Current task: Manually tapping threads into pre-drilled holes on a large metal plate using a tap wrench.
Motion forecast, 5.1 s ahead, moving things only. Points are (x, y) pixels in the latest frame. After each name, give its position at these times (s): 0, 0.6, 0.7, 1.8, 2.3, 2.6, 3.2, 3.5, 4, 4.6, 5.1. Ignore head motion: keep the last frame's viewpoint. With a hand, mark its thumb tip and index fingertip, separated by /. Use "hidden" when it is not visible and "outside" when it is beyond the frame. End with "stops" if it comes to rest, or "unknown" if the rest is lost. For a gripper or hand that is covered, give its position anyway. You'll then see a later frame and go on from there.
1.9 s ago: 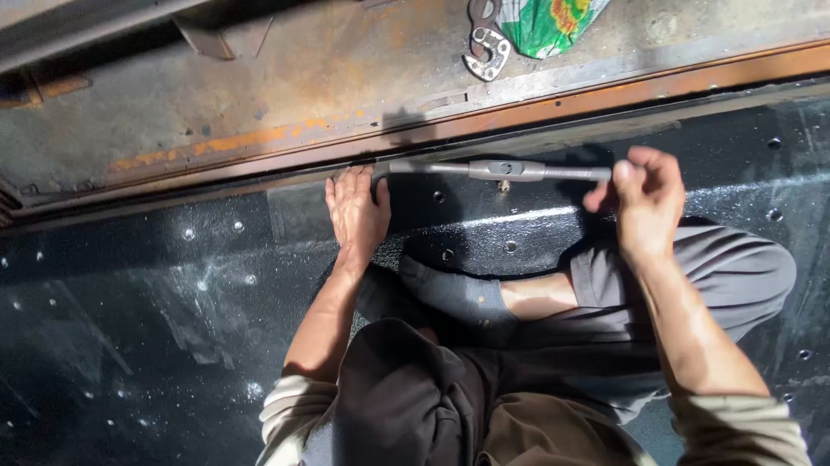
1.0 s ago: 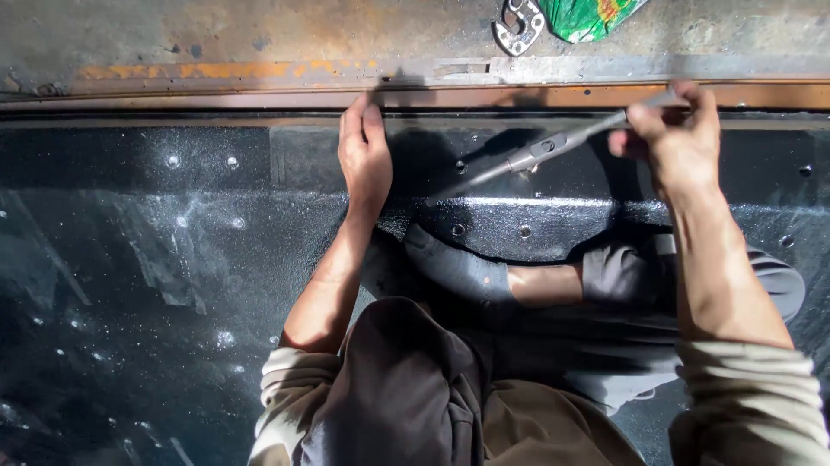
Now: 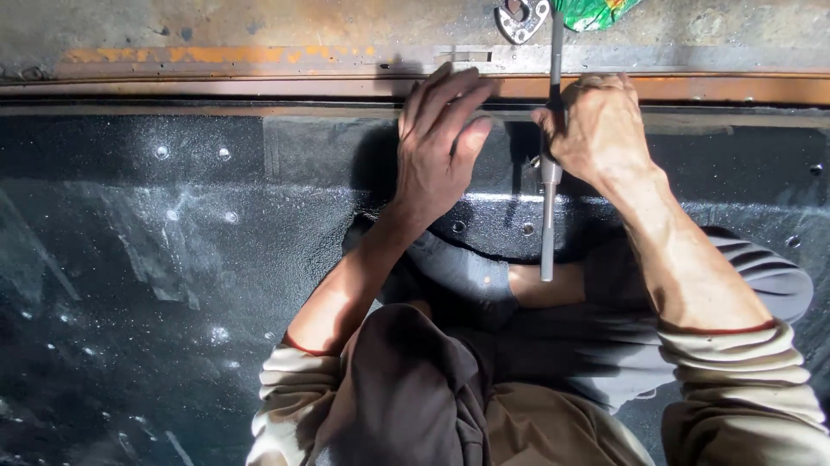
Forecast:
steel tap wrench with tap: (551, 153) (562, 139) (559, 140) (564, 139) (481, 136) (390, 189) (386, 211) (394, 205) (399, 247) (461, 373) (505, 377)
left hand: (491, 122)/(490, 87) (518, 140)/(520, 134) (518, 146)/(520, 150) (546, 152)/(548, 147) (503, 151)/(505, 108) (414, 185)/(418, 190) (407, 209)/(409, 209) (417, 209)/(418, 213) (416, 247)/(409, 239) (469, 393)/(473, 361) (455, 397)/(455, 354)
right hand: (536, 116)/(563, 120) (546, 175)/(517, 165) (549, 178)/(518, 168) (578, 159)/(542, 147) (518, 163)/(511, 130) (544, 150)/(558, 147) (550, 161)/(552, 153) (539, 168)/(553, 155) (540, 162)/(551, 152) (468, 408)/(468, 368) (490, 393)/(470, 362)

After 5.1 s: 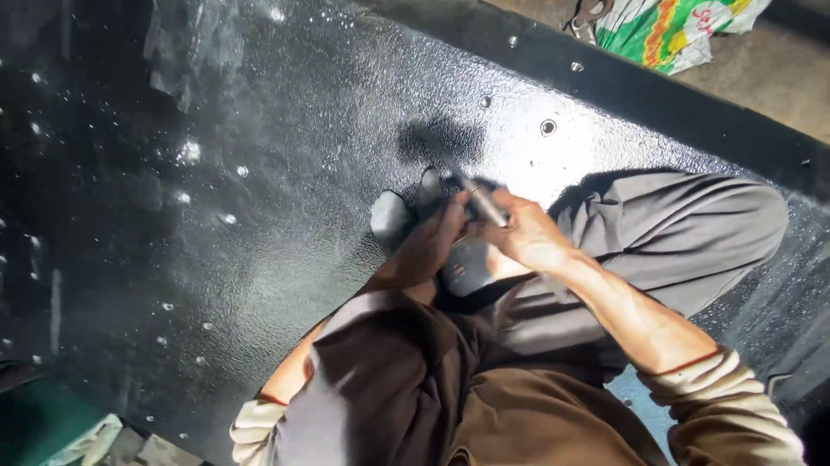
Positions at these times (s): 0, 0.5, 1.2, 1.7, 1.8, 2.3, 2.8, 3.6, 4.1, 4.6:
steel tap wrench with tap: (499, 217) (585, 109) (599, 136) (607, 137) (605, 139) (591, 126) (589, 130) (598, 139) (585, 126) (582, 118)
left hand: (449, 200)/(457, 182) (414, 140)/(416, 132) (360, 112)/(369, 110) (363, 111)/(373, 113) (362, 109)/(372, 112) (495, 156)/(499, 150) (561, 222)/(559, 214) (488, 104)/(495, 105) (577, 215)/(585, 223) (482, 132)/(485, 145)
right hand: (475, 237)/(464, 207) (568, 118)/(587, 101) (599, 137)/(558, 141) (597, 152)/(566, 152) (596, 148)/(561, 152) (566, 123)/(575, 119) (571, 108)/(577, 50) (571, 133)/(592, 139) (556, 96)/(598, 85) (592, 137)/(636, 120)

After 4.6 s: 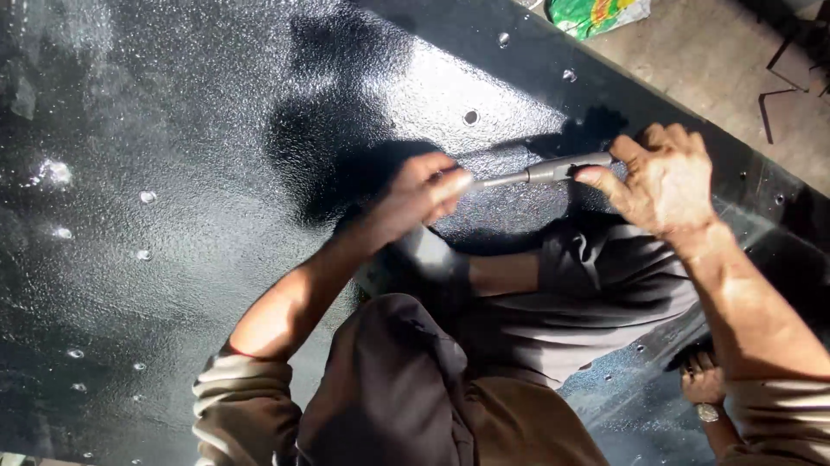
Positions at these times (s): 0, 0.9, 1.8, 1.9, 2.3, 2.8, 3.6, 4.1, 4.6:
steel tap wrench with tap: (573, 166) (557, 161) (522, 161) (528, 163) (520, 163) (567, 178) (529, 164) (539, 163) (530, 170)
left hand: (467, 178)/(467, 187) (506, 271)/(519, 254) (472, 227)/(468, 198) (465, 169)/(475, 130) (614, 1)/(600, 6) (492, 177)/(512, 157) (428, 170)/(427, 150) (651, 229)/(626, 196) (432, 203)/(435, 174)
right hand: (578, 181)/(619, 161) (708, 225)/(744, 223) (690, 234)/(734, 226) (692, 231)/(737, 223) (684, 235)/(731, 229) (686, 232)/(699, 225) (655, 237)/(661, 231) (703, 220)/(696, 230) (707, 238)/(730, 230)

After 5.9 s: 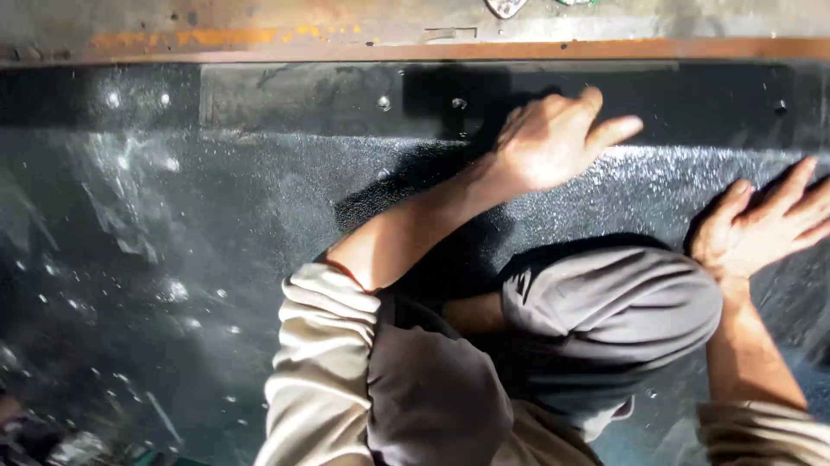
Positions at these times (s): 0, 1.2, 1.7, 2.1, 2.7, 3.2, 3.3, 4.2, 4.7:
steel tap wrench with tap: hidden (447, 207) (446, 198) (446, 191) (431, 190) (471, 205) (465, 207) (444, 221) (454, 197)
left hand: (633, 121)/(584, 122) (575, 293)/(573, 273) (565, 76)/(552, 66) (338, 122)/(338, 139) (467, 282)/(449, 293) (503, 174)/(509, 144) (464, 160)/(480, 140) (458, 200)/(452, 193) (469, 283)/(461, 273)
right hand: (741, 195)/(807, 178) (735, 180)/(806, 157) (743, 182)/(813, 159) (746, 178)/(816, 153) (739, 179)/(809, 161) (746, 179)/(821, 156) (747, 180)/(822, 157) (584, 245)/(603, 220) (484, 209)/(504, 180)

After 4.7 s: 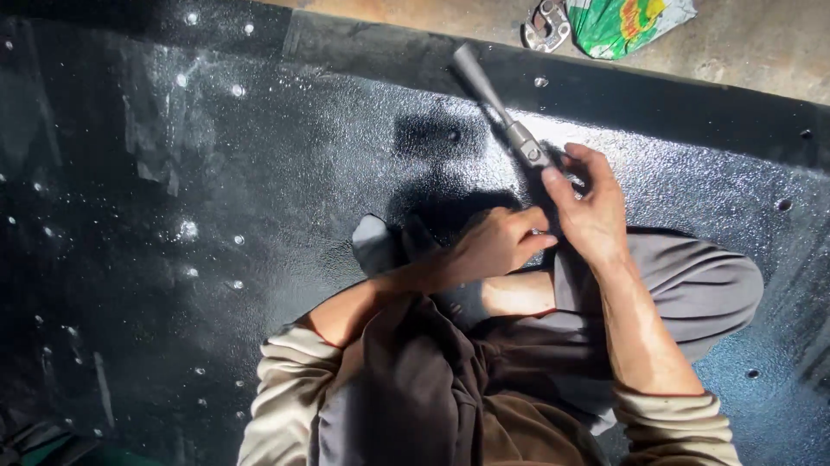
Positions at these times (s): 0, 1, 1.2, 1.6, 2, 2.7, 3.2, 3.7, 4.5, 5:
steel tap wrench with tap: (533, 153) (529, 150) (526, 153) (531, 153) (525, 154) (515, 145) (537, 156) (528, 153) (524, 146) (549, 158)
left hand: (542, 227)/(534, 218) (508, 216)/(514, 193) (516, 195)/(508, 181) (516, 192)/(513, 175) (533, 255)/(541, 231) (463, 164)/(459, 141) (485, 211)/(487, 192) (509, 246)/(518, 222) (517, 157)/(524, 148) (520, 161)/(529, 141)
right hand: (563, 165)/(583, 143) (549, 121)/(540, 82) (543, 76)/(554, 65) (584, 57)/(593, 46) (517, 161)/(502, 116) (547, 170)/(518, 138) (553, 180)/(528, 137) (519, 158)/(532, 121) (528, 166)/(509, 110) (544, 152)/(598, 135)

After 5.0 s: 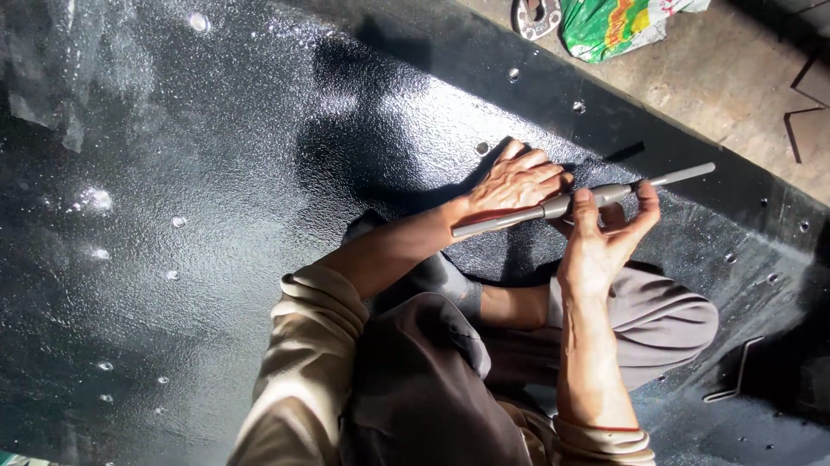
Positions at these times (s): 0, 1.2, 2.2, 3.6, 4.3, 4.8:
steel tap wrench with tap: (586, 199) (519, 156) (496, 163) (523, 145) (496, 151) (492, 156)
left hand: (553, 193)/(565, 173) (391, 154)/(389, 143) (402, 169)/(395, 156) (465, 226)/(468, 219) (510, 244)/(520, 226) (399, 178)/(407, 167)
right hand: (585, 193)/(640, 188) (507, 163)/(503, 128) (495, 175)/(481, 158) (493, 171)/(489, 164) (463, 138)/(477, 157) (517, 113)/(473, 172)

